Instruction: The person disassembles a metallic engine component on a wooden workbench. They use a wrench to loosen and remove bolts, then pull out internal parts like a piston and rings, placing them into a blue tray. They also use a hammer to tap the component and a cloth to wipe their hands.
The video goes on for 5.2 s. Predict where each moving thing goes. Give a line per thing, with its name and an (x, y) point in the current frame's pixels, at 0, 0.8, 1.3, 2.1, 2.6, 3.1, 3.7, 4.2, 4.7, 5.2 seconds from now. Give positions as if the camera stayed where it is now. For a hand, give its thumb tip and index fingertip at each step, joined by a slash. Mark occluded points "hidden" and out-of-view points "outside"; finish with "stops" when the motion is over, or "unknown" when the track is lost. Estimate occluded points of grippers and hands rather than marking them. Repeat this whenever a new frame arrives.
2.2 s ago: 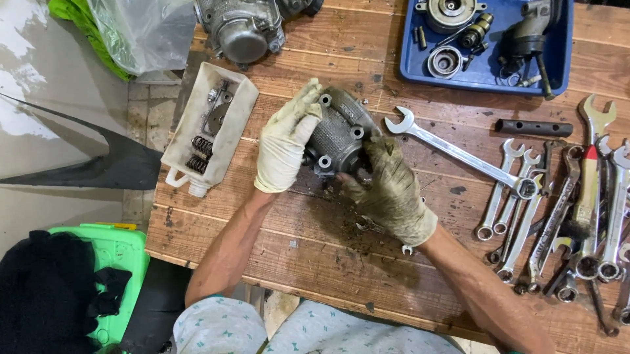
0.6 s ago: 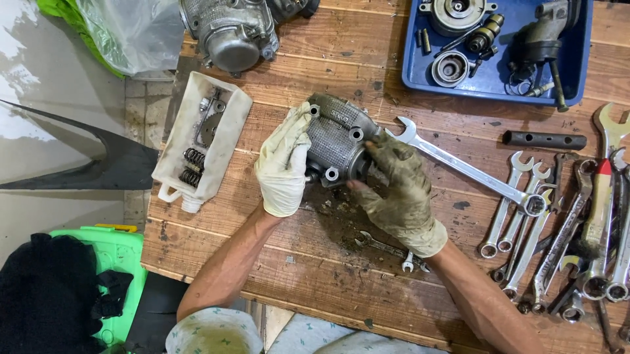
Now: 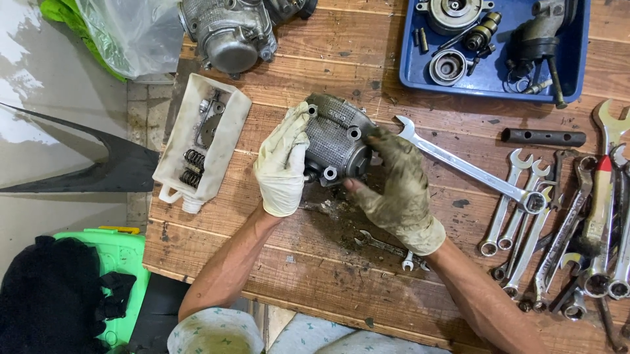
grey metal cylinder head: (335, 140) (336, 139) (336, 140) (338, 141) (339, 141) (338, 141) (343, 142) (342, 145) stops
round metal valve cap: (360, 161) (359, 162) (359, 162) (357, 164) (358, 163) (368, 164) (404, 135) (477, 86) (494, 65) (489, 69)
right hand: (350, 177)/(360, 133) (347, 178)/(361, 134) (343, 176)/(370, 134) (346, 184)/(363, 137) (346, 179)/(372, 133) (357, 180)/(375, 139) (414, 136)/(416, 114) (499, 81)/(502, 77) (507, 52)/(514, 61) (518, 122)/(517, 109)

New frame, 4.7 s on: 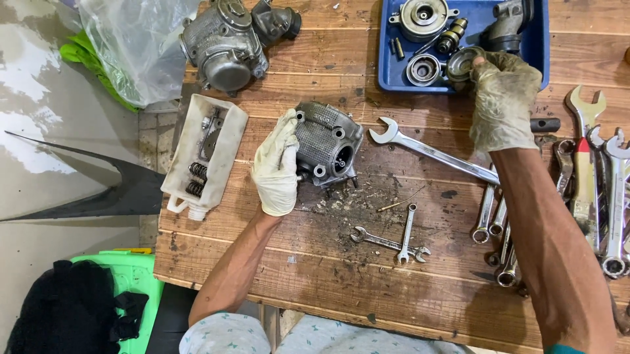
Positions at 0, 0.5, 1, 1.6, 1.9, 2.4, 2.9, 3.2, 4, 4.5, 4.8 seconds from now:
grey metal cylinder head: (326, 144) (327, 145) (324, 142) (324, 139) (326, 132) (324, 114) (322, 93) stops
left hand: (289, 140)/(292, 122) (296, 139)/(291, 118) (343, 187)/(293, 137) (349, 172)/(307, 129) (353, 163)/(308, 123) (355, 140)/(310, 101) (353, 121)/(306, 82) (353, 118)/(304, 77) (407, 195)/(376, 139) (432, 168)/(413, 107) (472, 246)/(450, 222)
right hand: (473, 52)/(481, 60) (484, 110)/(482, 99) (478, 234)/(466, 220) (426, 264)/(431, 250) (427, 263)/(430, 250) (425, 264)/(427, 252) (421, 261)/(423, 251) (419, 262)/(421, 253) (501, 158)/(443, 134) (452, 155)/(430, 132) (483, 139)/(459, 110)

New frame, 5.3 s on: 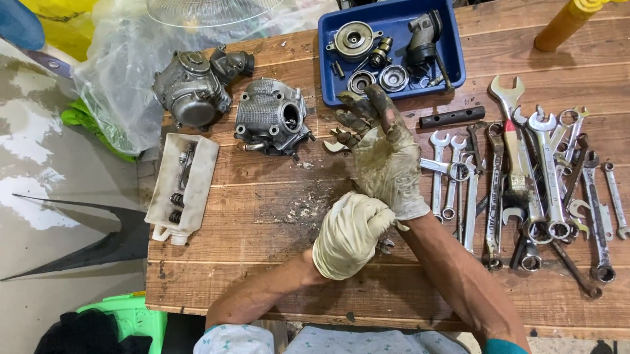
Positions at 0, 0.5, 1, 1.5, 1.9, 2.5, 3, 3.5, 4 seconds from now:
left hand: (394, 217)/(391, 216) (415, 272)/(419, 271) (364, 187)/(359, 179) (330, 147)/(328, 146) (331, 146)/(328, 150) (349, 154)/(343, 150) (353, 164)/(352, 158) (325, 143)/(330, 143) (350, 169)/(344, 171)
right hand: (387, 113)/(375, 93) (375, 119)/(352, 91) (387, 127)/(350, 116) (381, 144)/(358, 133) (354, 160)/(339, 147) (342, 161)/(330, 146) (344, 161)/(338, 142) (347, 162)/(351, 134) (343, 169)/(340, 148)

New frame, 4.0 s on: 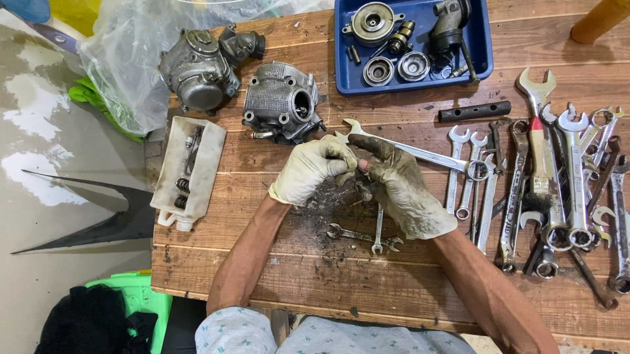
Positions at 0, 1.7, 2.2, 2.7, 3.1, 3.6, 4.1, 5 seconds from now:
grey metal cylinder head: (281, 101) (281, 99) (285, 144) (274, 137) (279, 138) (280, 139) (283, 140) (275, 140)
left hand: (361, 165)/(355, 167) (306, 99)/(264, 60) (292, 165)/(294, 115) (280, 168)/(238, 107) (295, 169)/(258, 133) (284, 166)/(246, 125) (290, 165)/(261, 128) (235, 170)/(213, 138)
right hand: (354, 166)/(352, 143) (339, 132)/(333, 122) (328, 161)/(324, 144) (320, 176)/(318, 147) (323, 173)/(324, 148) (320, 172)/(323, 143) (321, 169)/(326, 141) (305, 178)/(307, 154)

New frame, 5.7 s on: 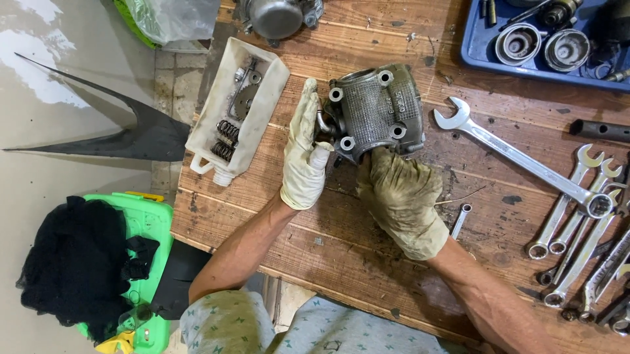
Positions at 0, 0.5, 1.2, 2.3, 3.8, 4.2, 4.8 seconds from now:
grey metal cylinder head: (375, 113) (375, 114) (375, 113) (380, 113) (368, 139) (366, 139) (378, 136)
left hand: (334, 139)/(312, 94) (336, 133)/(316, 94) (336, 130)/(314, 94) (366, 153)/(350, 89) (341, 122)/(331, 92) (330, 120)/(324, 102) (372, 193)/(360, 107)
right hand: (375, 161)/(391, 136) (369, 173)/(381, 153) (378, 185)/(393, 163) (401, 186)/(419, 156) (428, 177)/(410, 151) (416, 179)/(417, 151) (414, 185)/(417, 151)

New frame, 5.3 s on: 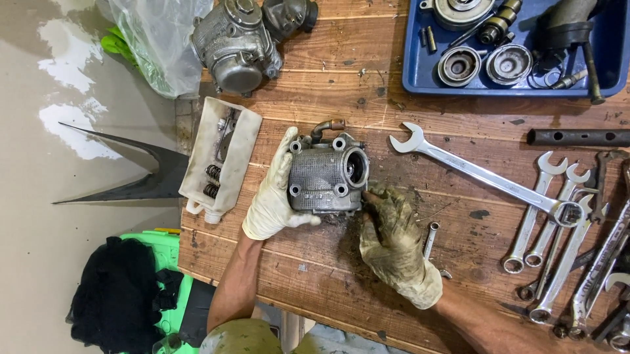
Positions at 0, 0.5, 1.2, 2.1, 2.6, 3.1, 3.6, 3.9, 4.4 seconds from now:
grey metal cylinder head: (328, 177) (326, 181) (329, 183) (339, 186) (333, 172) (336, 171) (326, 177) stops
thin dark ring wrench: (548, 259) (548, 259) (548, 259) (548, 259) (548, 259) (548, 259) (541, 248) (517, 249) (506, 265)
left hand: (318, 228)/(291, 154) (311, 216)/(285, 134) (291, 190)/(249, 117) (366, 194)/(331, 142) (327, 185)/(348, 155) (334, 183)/(348, 163) (334, 186)/(349, 165) (329, 187)/(347, 166) (335, 188)/(349, 167)
right hand: (370, 215)/(368, 193) (362, 235)/(358, 215) (365, 234)/(359, 214) (552, 225)/(562, 211) (563, 261)/(561, 246) (517, 290)/(538, 276) (507, 301)/(497, 265) (494, 304)/(468, 272) (489, 295)/(473, 295)

